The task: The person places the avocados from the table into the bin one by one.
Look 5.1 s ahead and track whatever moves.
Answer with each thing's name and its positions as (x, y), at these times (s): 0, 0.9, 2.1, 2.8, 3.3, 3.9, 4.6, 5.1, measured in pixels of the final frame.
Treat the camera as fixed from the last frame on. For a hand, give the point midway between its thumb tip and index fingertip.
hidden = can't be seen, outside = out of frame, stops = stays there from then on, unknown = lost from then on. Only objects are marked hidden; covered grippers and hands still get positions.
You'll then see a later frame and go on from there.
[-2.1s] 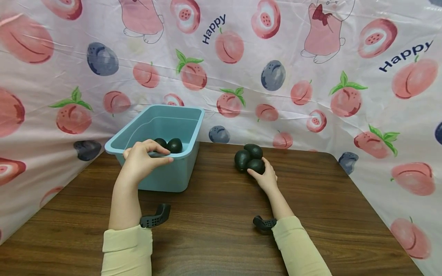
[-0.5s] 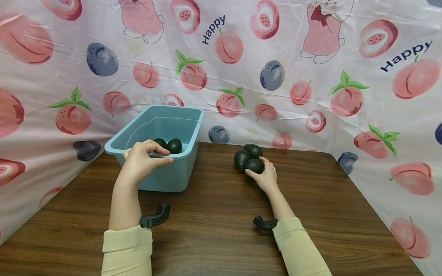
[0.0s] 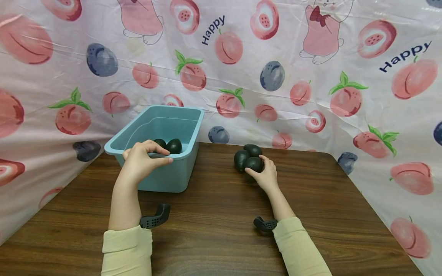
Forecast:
dark green avocado: (253, 165) (253, 161) (253, 156) (253, 154) (252, 153) (245, 152) (233, 151) (227, 151)
right hand: (245, 161) (244, 158) (243, 153) (243, 151) (243, 150) (236, 148) (224, 147) (218, 146)

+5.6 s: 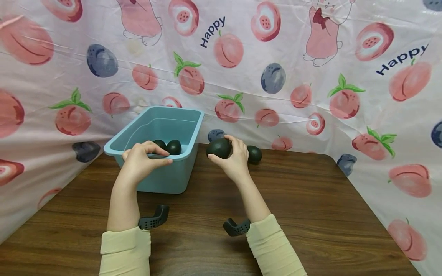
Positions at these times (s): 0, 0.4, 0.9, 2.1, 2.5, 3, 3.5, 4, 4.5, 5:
dark green avocado: (218, 149) (213, 145) (205, 142) (190, 133) (187, 133) (183, 135) (180, 135) (179, 143) (174, 147) (174, 147)
right hand: (209, 145) (202, 141) (195, 138) (181, 129) (177, 130) (174, 131) (172, 132) (170, 133) (175, 136) (178, 136)

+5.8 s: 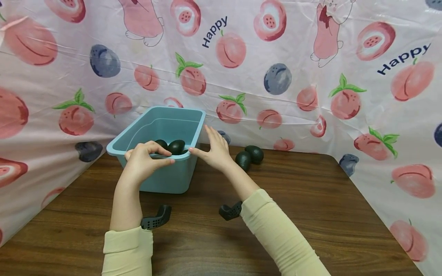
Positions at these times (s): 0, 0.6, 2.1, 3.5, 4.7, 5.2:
right hand: (191, 136) (202, 139) (226, 150) (233, 154) stops

